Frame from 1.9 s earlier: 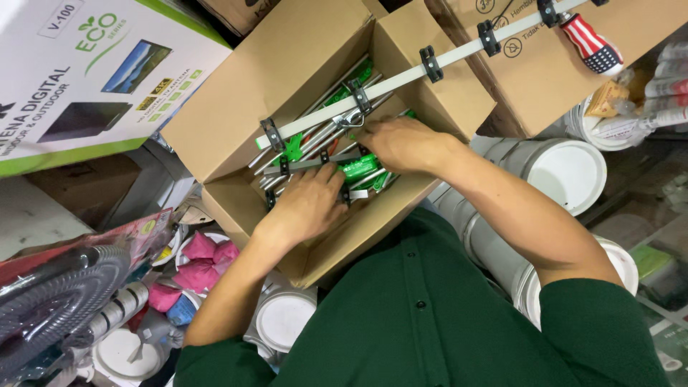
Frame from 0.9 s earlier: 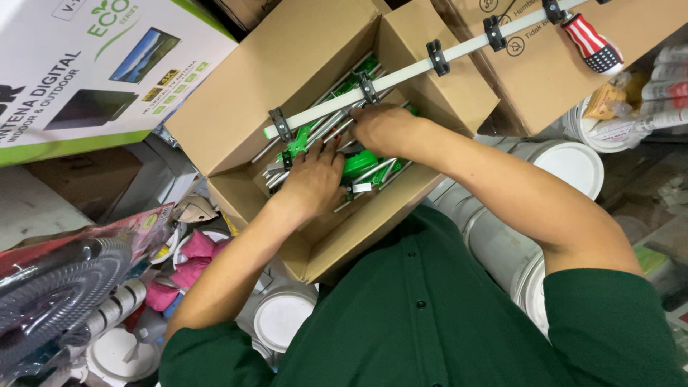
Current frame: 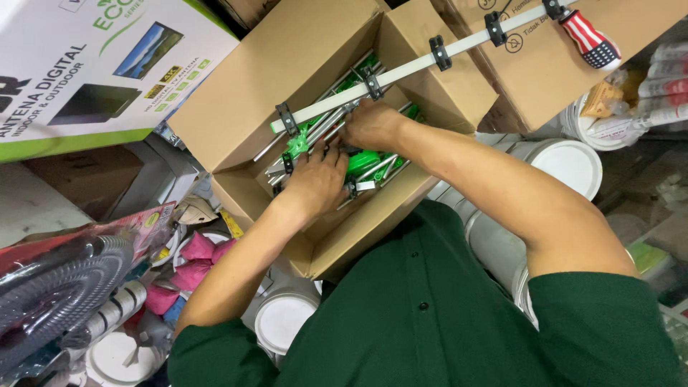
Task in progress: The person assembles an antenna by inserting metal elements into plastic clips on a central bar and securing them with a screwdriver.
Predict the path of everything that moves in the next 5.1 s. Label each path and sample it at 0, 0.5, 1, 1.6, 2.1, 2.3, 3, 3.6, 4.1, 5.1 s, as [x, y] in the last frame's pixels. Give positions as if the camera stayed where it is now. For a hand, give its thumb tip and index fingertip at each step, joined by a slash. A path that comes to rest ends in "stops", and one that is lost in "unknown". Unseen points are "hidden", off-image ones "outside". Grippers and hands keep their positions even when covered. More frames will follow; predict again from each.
small black plastic clip: hidden hidden [435, 147] [435, 147] [456, 158] [465, 163] [499, 181] [667, 164] outside outside
left hand: [344, 192]/[341, 150] [350, 192]/[348, 149] [350, 181]/[369, 155] [407, 152]/[421, 138] [433, 153]/[429, 144] [429, 157]/[432, 146] [493, 192]/[502, 177] [683, 174]/outside [655, 27]/[637, 9] outside
right hand: [354, 135]/[357, 131] [395, 139]/[392, 134] [447, 133]/[447, 121] [478, 135]/[474, 125] [467, 143]/[465, 132] [469, 143]/[467, 132] [519, 186]/[501, 170] [663, 165]/[639, 164] outside outside

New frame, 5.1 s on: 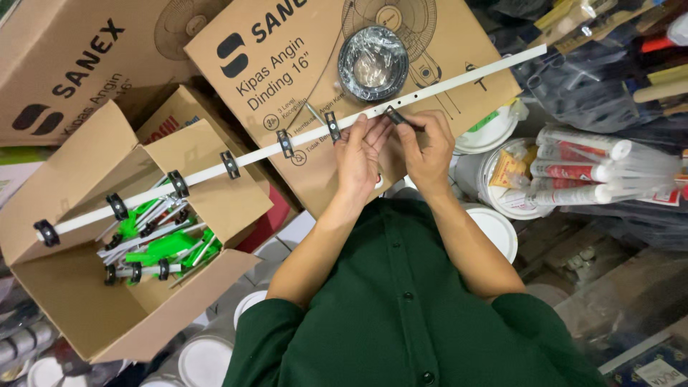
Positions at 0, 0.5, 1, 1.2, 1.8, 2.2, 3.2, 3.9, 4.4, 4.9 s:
screwdriver with American flag handle: [318, 116] [318, 116] [318, 116] [318, 116] [318, 116] [318, 116] [318, 116] [318, 116] [351, 161] [439, 170]
small black plastic clip: [396, 117] [395, 113] [390, 112] [393, 113] [384, 125] [383, 125] [388, 128] [381, 130] [308, 115] [304, 112]
left hand: [360, 119]/[372, 114] [371, 117]/[377, 103] [368, 118]/[373, 111] [369, 117]/[373, 111] [375, 124]/[384, 117] [375, 128]/[380, 119] [383, 135]/[386, 128] [379, 133]/[384, 128] [302, 119]/[305, 112] [298, 116]/[303, 111]
right hand: [400, 125]/[408, 119] [394, 121]/[405, 115] [387, 120]/[397, 111] [393, 120]/[403, 114] [396, 140]/[403, 124] [400, 138]/[401, 126] [394, 137]/[397, 131] [387, 147]/[396, 137] [354, 187]/[358, 154] [455, 189]/[451, 160]

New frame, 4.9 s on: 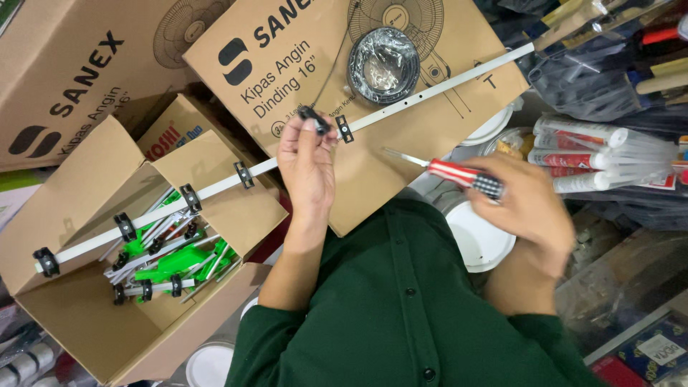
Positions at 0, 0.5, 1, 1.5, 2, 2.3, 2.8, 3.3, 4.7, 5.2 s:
screwdriver with American flag handle: [454, 173] [451, 168] [447, 175] [445, 169] [453, 163] [461, 165] [466, 164] [473, 156] [486, 167] [501, 167]
small black plastic clip: [314, 119] [373, 96] [367, 98] [365, 91] [367, 97] [373, 95] [377, 94] [380, 94] [392, 111] [399, 108]
left hand: [309, 124]/[313, 118] [367, 99]/[374, 94] [363, 99]/[370, 93] [362, 100]/[365, 90] [367, 102]/[366, 92] [373, 104]/[369, 91] [377, 106]/[375, 93] [379, 105]/[376, 95] [385, 107]/[386, 109] [397, 118]/[398, 112]
right hand: [473, 193]/[467, 164] [458, 195]/[476, 170] [457, 198]/[472, 174] [455, 193]/[469, 169] [465, 187]/[481, 163] [470, 195]/[497, 170] [477, 197]/[508, 168] [490, 180]/[521, 156] [494, 197]/[504, 189] [527, 190]/[550, 168]

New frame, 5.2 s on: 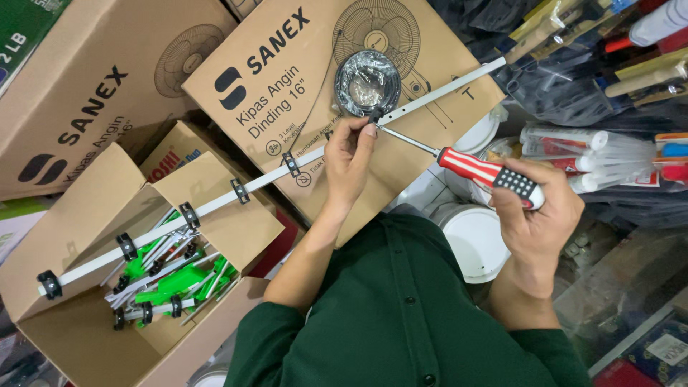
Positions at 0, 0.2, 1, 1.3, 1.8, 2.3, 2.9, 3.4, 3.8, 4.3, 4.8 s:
screwdriver with American flag handle: [464, 166] [462, 166] [482, 170] [479, 171] [482, 171] [465, 173] [443, 167] [444, 164] [455, 154] [472, 161] [434, 165]
small black plastic clip: [372, 120] [370, 121] [382, 137] [377, 135] [388, 134] [415, 152] [419, 163] [418, 162] [419, 162] [411, 157] [402, 147]
left hand: [372, 129]/[372, 125] [367, 129]/[367, 122] [382, 149]/[383, 133] [374, 145]/[382, 137] [381, 137]/[399, 133] [408, 150]/[428, 153] [410, 161]/[416, 170] [410, 160]/[418, 171] [411, 163]/[422, 170] [405, 156]/[415, 159] [397, 151]/[408, 149]
right hand: [490, 185]/[511, 164] [490, 186]/[508, 166] [539, 180]/[533, 172] [515, 190]/[529, 172] [506, 208]/[506, 195] [450, 199]/[491, 158] [427, 183]/[451, 144] [429, 179]/[450, 142] [429, 159]/[458, 129] [473, 161]/[498, 141] [412, 170]/[417, 145]

